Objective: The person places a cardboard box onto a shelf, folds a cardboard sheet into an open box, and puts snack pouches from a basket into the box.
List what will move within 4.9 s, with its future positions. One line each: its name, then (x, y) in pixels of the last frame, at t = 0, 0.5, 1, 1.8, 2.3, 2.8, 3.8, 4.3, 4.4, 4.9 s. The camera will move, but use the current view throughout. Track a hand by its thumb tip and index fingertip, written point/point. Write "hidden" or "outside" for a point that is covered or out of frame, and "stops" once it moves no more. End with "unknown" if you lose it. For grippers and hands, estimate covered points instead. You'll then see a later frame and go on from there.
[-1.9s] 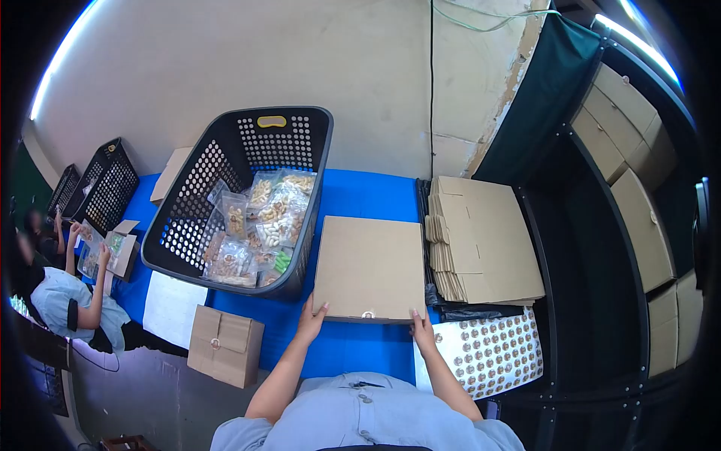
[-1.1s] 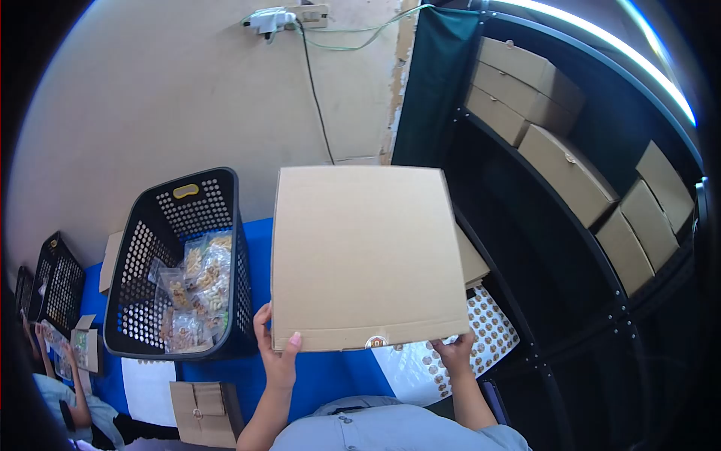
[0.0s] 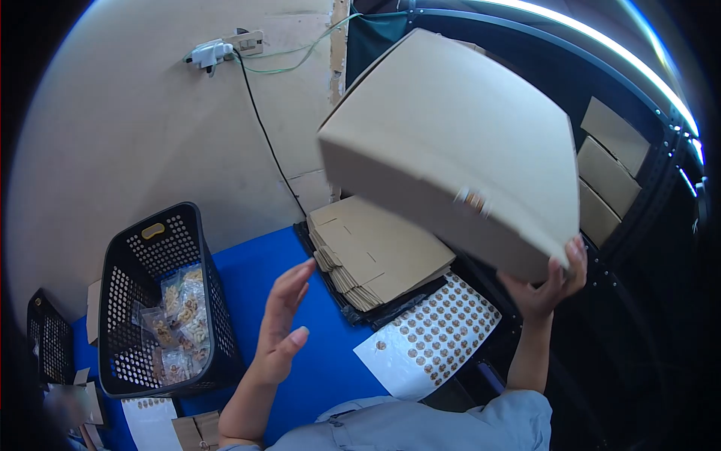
wide cardboard box with round sticker: (456, 152) (497, 108) (502, 111) (513, 115) (524, 119) stops
left hand: (304, 333)/(299, 266) (372, 330)/(384, 276) (367, 311)/(377, 262) (341, 292)/(348, 259) (344, 294)/(356, 272) (354, 290)/(367, 279) (371, 301)/(382, 301) (376, 302)/(386, 302) (380, 301)/(390, 301) (382, 305)/(392, 305)
right hand: (505, 261)/(555, 258) (544, 179)/(567, 129) (540, 155)/(550, 109) (541, 152)/(552, 111) (521, 165)/(526, 144) (586, 126)/(597, 106) (628, 168)/(632, 117) (631, 162)/(635, 116) (631, 162)/(635, 113) (632, 172)/(633, 129)

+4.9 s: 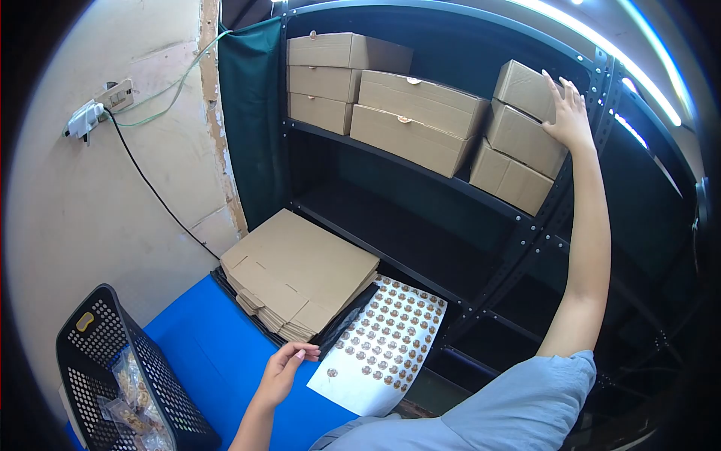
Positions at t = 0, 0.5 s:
left hand: (304, 353)/(315, 349) (323, 341)/(337, 340)
right hand: (557, 129)/(552, 82) (621, 177)/(625, 168)

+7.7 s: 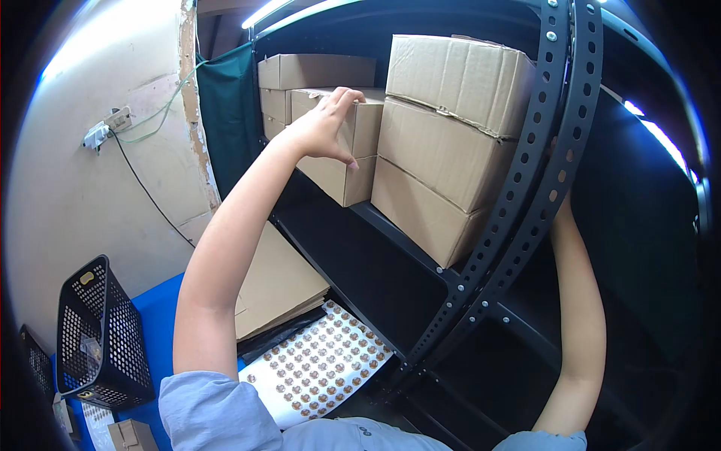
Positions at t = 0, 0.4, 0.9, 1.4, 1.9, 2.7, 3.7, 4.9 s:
left hand: (354, 163)/(365, 99) (356, 159)/(382, 90) (345, 156)/(379, 102) (348, 158)/(380, 103) (348, 168)/(375, 106) (339, 190)/(370, 134) (233, 353)/(237, 337) (160, 380)/(159, 370)
right hand: (554, 138)/(553, 137) (550, 152)/(553, 140) (567, 140)/(567, 134) (579, 136)/(577, 131) (581, 133)/(579, 127) (602, 140)/(610, 139) (268, 343)/(265, 330) (241, 335)/(230, 326)

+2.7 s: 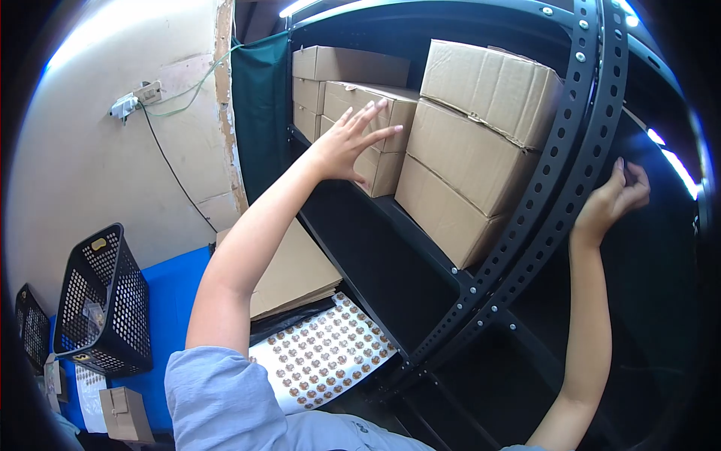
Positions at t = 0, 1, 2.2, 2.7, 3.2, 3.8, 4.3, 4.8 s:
foldable cardboard box sheet: (287, 267) (287, 267) (287, 267) (275, 255) (281, 260) (273, 249) (234, 313) (230, 274)
left hand: (365, 183)/(402, 132) (239, 333)/(245, 317) (161, 351)/(161, 342) (168, 359)/(169, 346) (174, 359)/(175, 349) (175, 352)/(178, 345) (178, 335)/(185, 333) (138, 305)/(143, 299)
right hand: (619, 161)/(627, 161) (277, 324)/(277, 311) (248, 315)/(239, 306) (243, 302)/(239, 291) (244, 322)/(244, 294) (234, 292)/(228, 284) (183, 379)/(171, 371) (183, 354)/(175, 340)

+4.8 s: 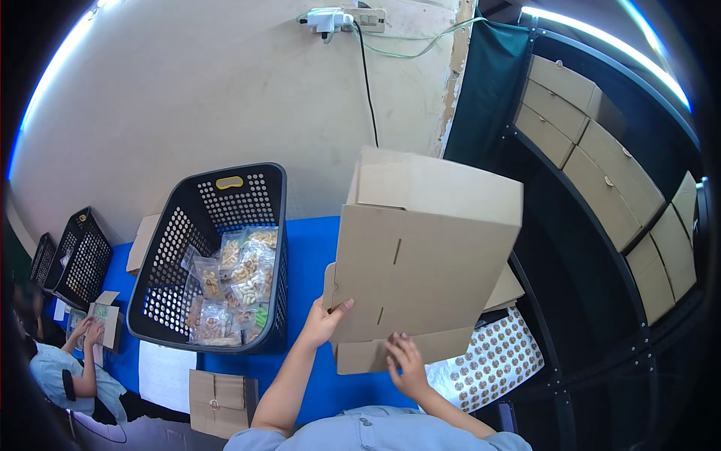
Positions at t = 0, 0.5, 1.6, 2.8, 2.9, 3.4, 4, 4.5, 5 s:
foldable cardboard box sheet: (422, 262) (409, 232) (363, 321) (358, 324) (357, 323) (360, 326) (362, 327) (365, 330) (361, 303)
left hand: (352, 302)/(352, 291) (326, 325)/(326, 307) (354, 387)/(372, 369) (337, 373)/(323, 350) (337, 376)/(326, 350) (339, 394)/(336, 391) (347, 399)/(336, 397) (345, 401)/(335, 402) (339, 403)/(334, 406)
right hand: (391, 363)/(388, 347) (441, 337)/(446, 319) (443, 334)/(442, 325) (419, 343)/(428, 322) (418, 344)/(427, 323) (414, 345)/(426, 325) (423, 345)/(427, 343) (459, 307)/(450, 307) (459, 213)/(440, 220)

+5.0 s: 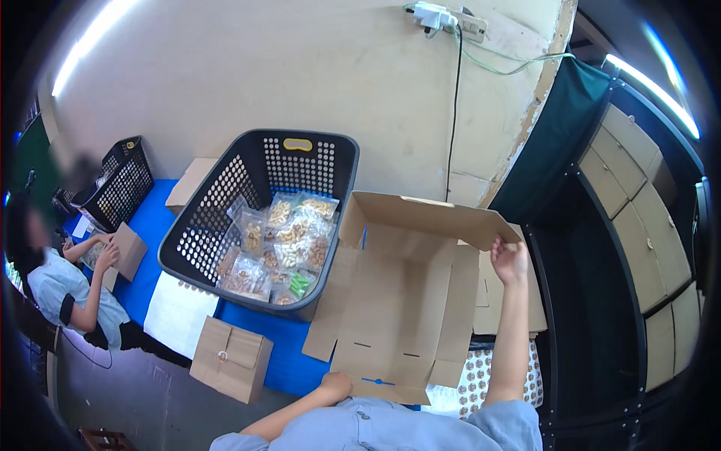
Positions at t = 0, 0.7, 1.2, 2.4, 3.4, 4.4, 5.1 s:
foldable cardboard box sheet: (397, 295) (399, 281) (395, 277) (399, 296) (391, 294) (376, 283) (376, 283)
left hand: (349, 386)/(342, 388) (347, 386)/(342, 387) (319, 351)/(307, 333) (340, 372)/(350, 363) (318, 354)/(326, 348) (175, 245)/(169, 243) (170, 237)/(164, 232)
right hand: (516, 233)/(498, 235) (487, 202)/(472, 205) (460, 276)/(471, 262) (441, 370)/(442, 347) (432, 361)/(427, 336) (317, 268)/(341, 236) (322, 276)/(343, 236)

